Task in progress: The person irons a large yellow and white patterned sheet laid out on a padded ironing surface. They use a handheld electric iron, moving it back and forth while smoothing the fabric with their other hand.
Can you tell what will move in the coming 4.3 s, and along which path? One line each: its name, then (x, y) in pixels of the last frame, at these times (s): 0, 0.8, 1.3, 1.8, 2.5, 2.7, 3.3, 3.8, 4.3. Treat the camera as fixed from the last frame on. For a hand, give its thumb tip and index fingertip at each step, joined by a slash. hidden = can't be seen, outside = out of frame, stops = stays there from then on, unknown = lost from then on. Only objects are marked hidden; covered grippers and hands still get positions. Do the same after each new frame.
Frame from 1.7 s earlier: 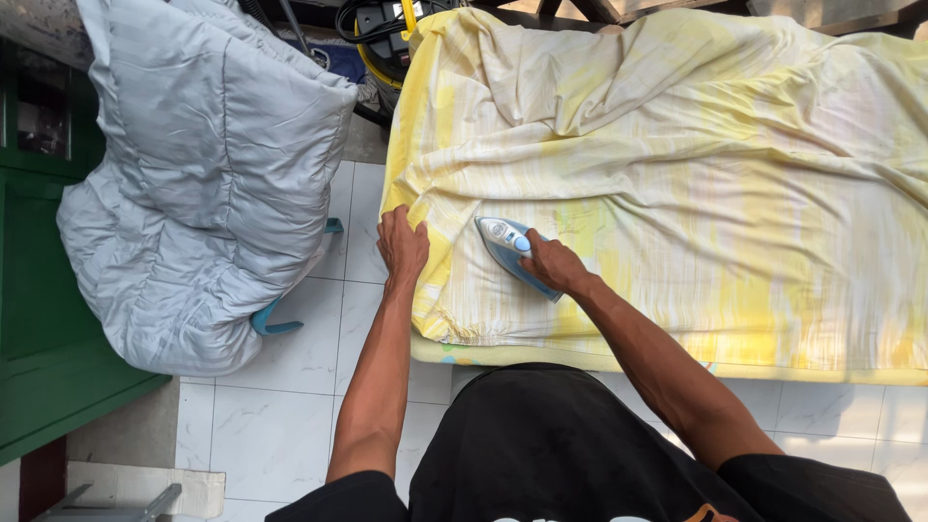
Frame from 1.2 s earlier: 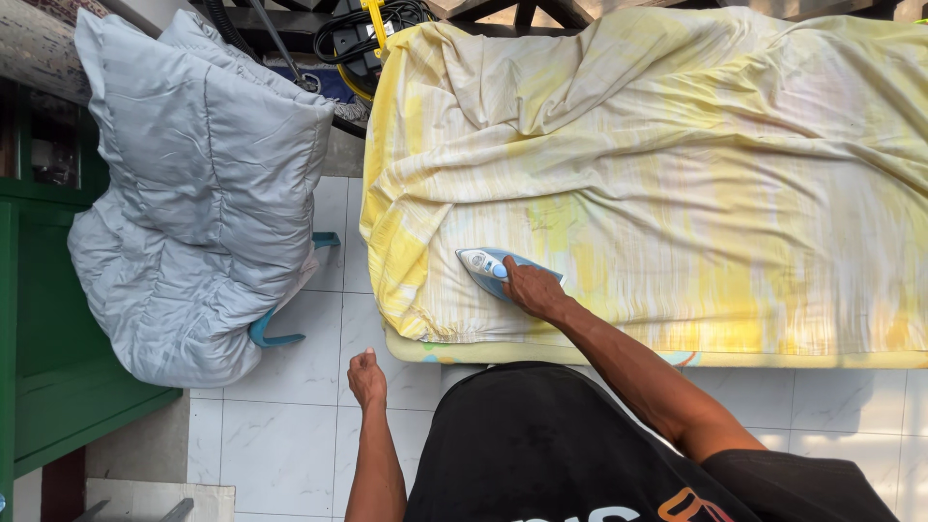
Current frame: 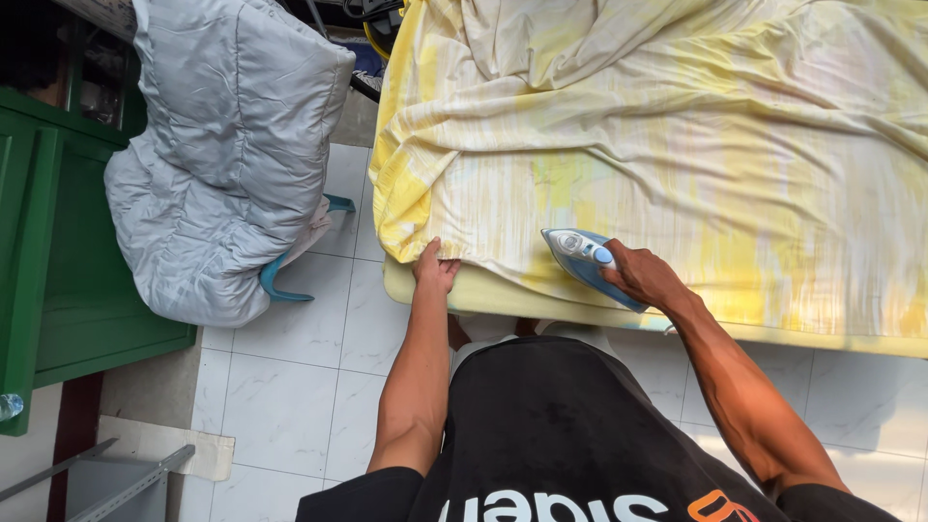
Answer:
blue and white electric iron: (593, 265) (484, 298) (462, 298) (472, 304) (506, 308) (503, 296) (494, 304) (516, 313) (556, 310)
yellow and white patterned sheet: (652, 157) (607, 172) stops
left hand: (438, 237)/(436, 240) (342, 344)/(346, 343) (345, 481)/(351, 481) (367, 474)/(371, 471) (387, 499)/(392, 496) (359, 485)/(365, 482) (354, 473)/(360, 472) (335, 452)/(339, 452) (336, 428)/(339, 430)
right hand: (603, 270)/(611, 256) (491, 298)/(496, 281) (468, 295)/(474, 279) (474, 304)/(479, 289) (509, 299)/(519, 284) (509, 297)/(518, 283) (501, 307)/(508, 292) (525, 318)/(531, 303) (571, 328)/(574, 309)

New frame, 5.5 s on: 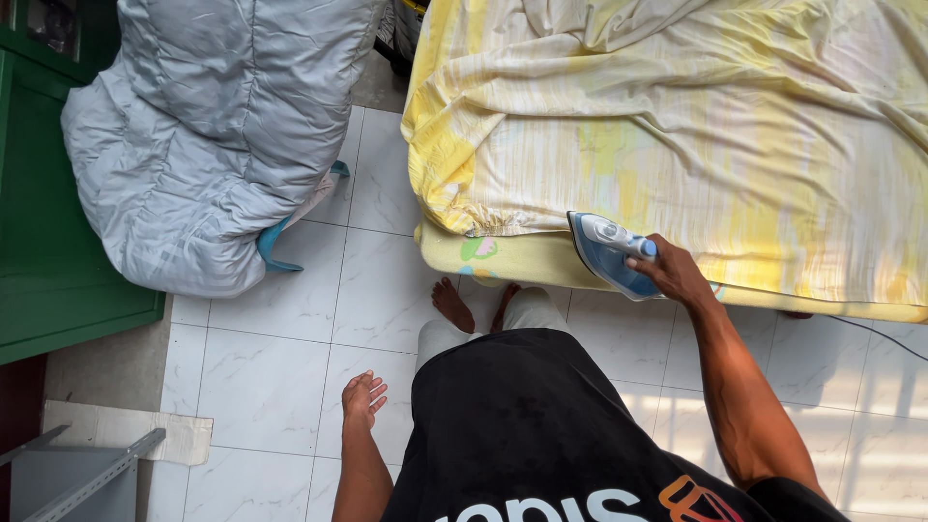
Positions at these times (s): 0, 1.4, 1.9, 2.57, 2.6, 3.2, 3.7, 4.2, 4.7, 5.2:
blue and white electric iron: (615, 254) (598, 136) (602, 136) (600, 142) (600, 143) (564, 194) (621, 127) (624, 149) (638, 169) (607, 170)
yellow and white patterned sheet: (667, 133) (667, 133) (667, 133) (667, 133) (667, 133) (667, 133) (667, 133) (679, 129) (695, 131) (673, 129)
left hand: (370, 369)/(370, 371) (423, 342)/(422, 346) (422, 336)/(421, 340) (424, 339)/(424, 343) (424, 339)/(424, 343) (430, 337)/(430, 342) (422, 313)/(422, 316) (462, 215)/(447, 228) (451, 232)/(442, 226) (444, 227)/(440, 220)
right hand: (631, 263)/(643, 256) (599, 136)/(612, 113) (602, 135)/(615, 114) (593, 142)/(613, 126) (593, 142)/(613, 126) (560, 197)/(572, 189) (618, 122)/(636, 108) (621, 148)/(635, 143) (640, 172)/(653, 154) (604, 170)/(615, 161)

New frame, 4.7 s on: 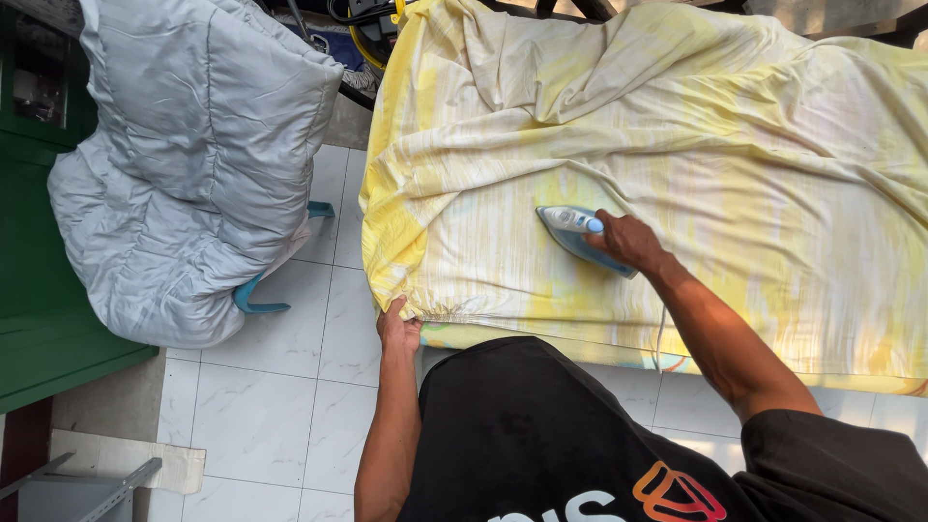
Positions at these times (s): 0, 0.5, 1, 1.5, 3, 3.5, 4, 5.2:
blue and white electric iron: (584, 236) (551, 240) (481, 258) (508, 219) (474, 169) (468, 179) (460, 164) (465, 229)
yellow and white patterned sheet: (648, 188) (622, 190) (609, 197) (609, 185) (590, 136) (605, 148) (596, 139) (611, 175)
left hand: (403, 297)/(397, 288) (395, 296)/(394, 285) (383, 297)/(377, 285) (384, 228)/(360, 216) (420, 114)/(417, 108) (410, 118)/(409, 120) (401, 84)/(397, 75) (389, 242)/(401, 242)
right hand: (586, 240)/(599, 220) (546, 242)/(560, 230) (479, 264)/(491, 253) (507, 223)/(520, 213) (476, 179)/(491, 171) (469, 188)/(484, 182) (458, 169)/(474, 165) (460, 227)/(475, 217)

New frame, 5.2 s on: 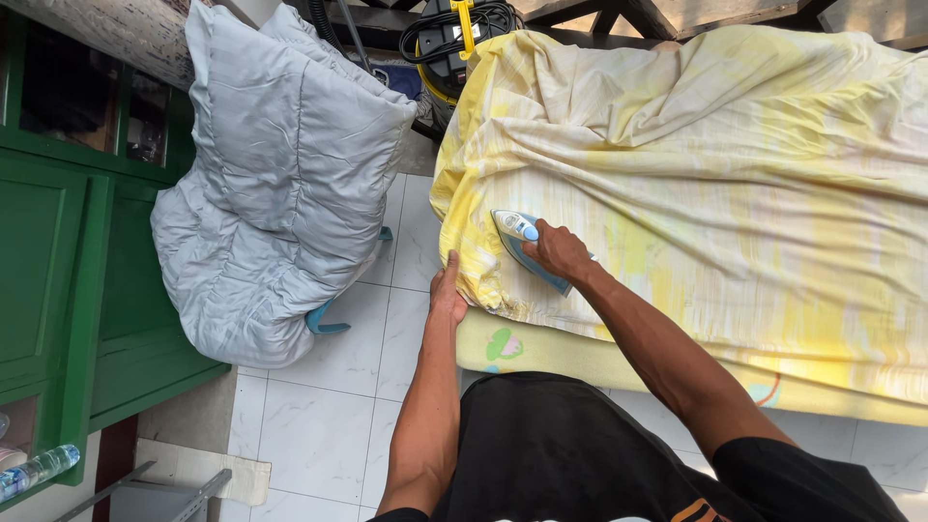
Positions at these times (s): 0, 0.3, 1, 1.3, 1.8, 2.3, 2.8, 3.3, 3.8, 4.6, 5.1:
blue and white electric iron: (529, 248) (529, 266) (528, 284) (532, 257) (529, 289) (543, 266) (557, 239) (661, 267) (611, 286) (671, 263) (697, 306)
yellow and white patterned sheet: (686, 196) (675, 191) (663, 201) (659, 203) (664, 205) (673, 204) (722, 203) (764, 216) (760, 229) (748, 231) (745, 236)
left hand: (452, 258)/(463, 257) (432, 262)/(435, 251) (444, 270)/(434, 273) (471, 294)/(452, 294) (444, 282)/(444, 293) (433, 250)/(436, 253) (447, 248)/(438, 248) (491, 288)/(470, 275) (459, 298)/(449, 279) (460, 298)/(449, 283) (453, 299)/(443, 284)
right hand: (525, 246)/(539, 236) (523, 267)/(535, 257) (527, 296)/(539, 283) (530, 265)/(540, 254) (529, 299)/(541, 286) (538, 272)/(549, 264) (555, 241)/(565, 232) (662, 260)/(678, 257) (613, 288)/(625, 278) (673, 262)/(687, 253) (696, 305)/(711, 299)

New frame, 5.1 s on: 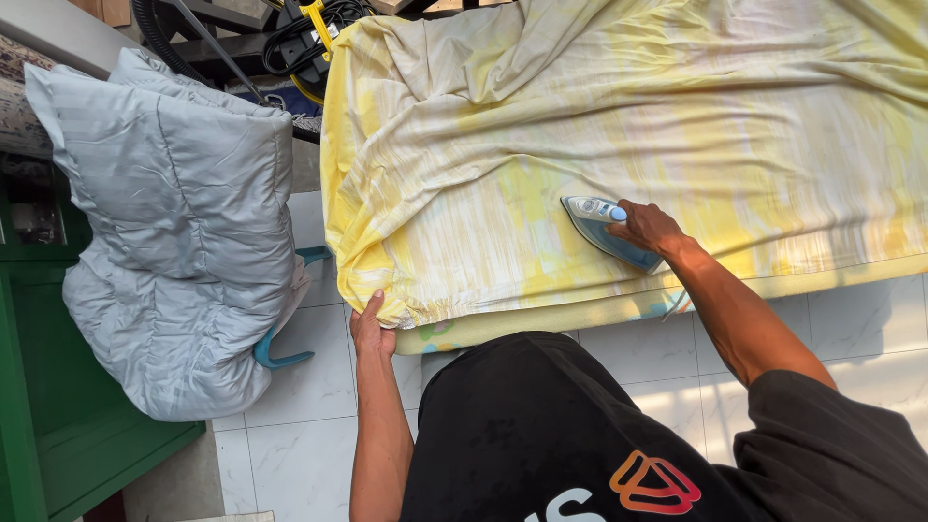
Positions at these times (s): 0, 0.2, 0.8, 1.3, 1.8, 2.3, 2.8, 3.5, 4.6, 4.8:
blue and white electric iron: (610, 232) (607, 244) (578, 206) (562, 192) (559, 186) (611, 232) (615, 231) (612, 231) (574, 219) (612, 223)
left hand: (380, 293)/(370, 283) (381, 294)/(370, 284) (382, 294)/(374, 285) (384, 294)/(375, 284) (382, 292)/(374, 283) (380, 292)/(372, 283) (385, 291)/(376, 283) (387, 292)/(378, 285) (385, 288)/(378, 279) (390, 292)/(394, 287)
right hand: (608, 231)/(621, 222) (608, 247)/(621, 234) (575, 201)/(590, 191) (557, 189)/(570, 178) (555, 184)/(569, 175) (612, 237)/(623, 227) (615, 237)/(630, 227) (612, 230)/(626, 220) (577, 225)/(590, 211) (615, 230)/(626, 217)

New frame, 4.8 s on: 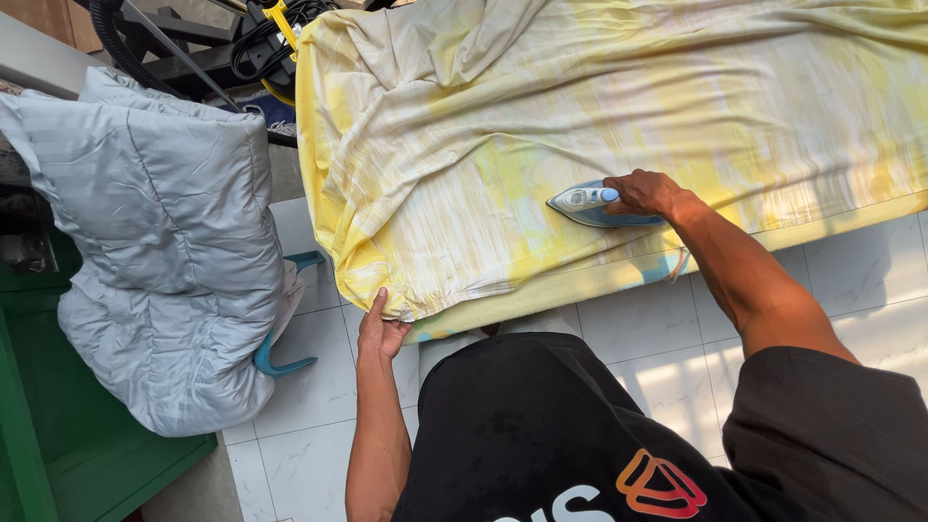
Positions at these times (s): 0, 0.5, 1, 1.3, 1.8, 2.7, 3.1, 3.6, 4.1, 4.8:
blue and white electric iron: (600, 204) (518, 239) (609, 262) (733, 295) (837, 230) (736, 238) (674, 254) (830, 234) (797, 236) (619, 252)
yellow and white patterned sheet: (606, 123) (613, 125) (578, 151) (579, 154) (621, 141) (644, 132) (644, 121) (653, 117) (661, 134) (619, 139)
left hand: (383, 293)/(387, 288) (400, 316)/(399, 306) (414, 316)/(424, 308) (441, 312)/(442, 305) (426, 320)/(429, 309) (441, 300)/(439, 296) (439, 287)/(440, 289) (442, 288)/(442, 285) (443, 306)/(437, 304) (442, 303)/(430, 300)
right hand: (603, 211)/(614, 197) (521, 248)/(521, 232) (615, 275)/(628, 263) (738, 301)/(753, 290) (854, 246)/(859, 233) (740, 250)/(748, 232) (682, 265)/(688, 248) (844, 244)/(846, 230) (806, 250)/(809, 232) (620, 262)/(628, 249)

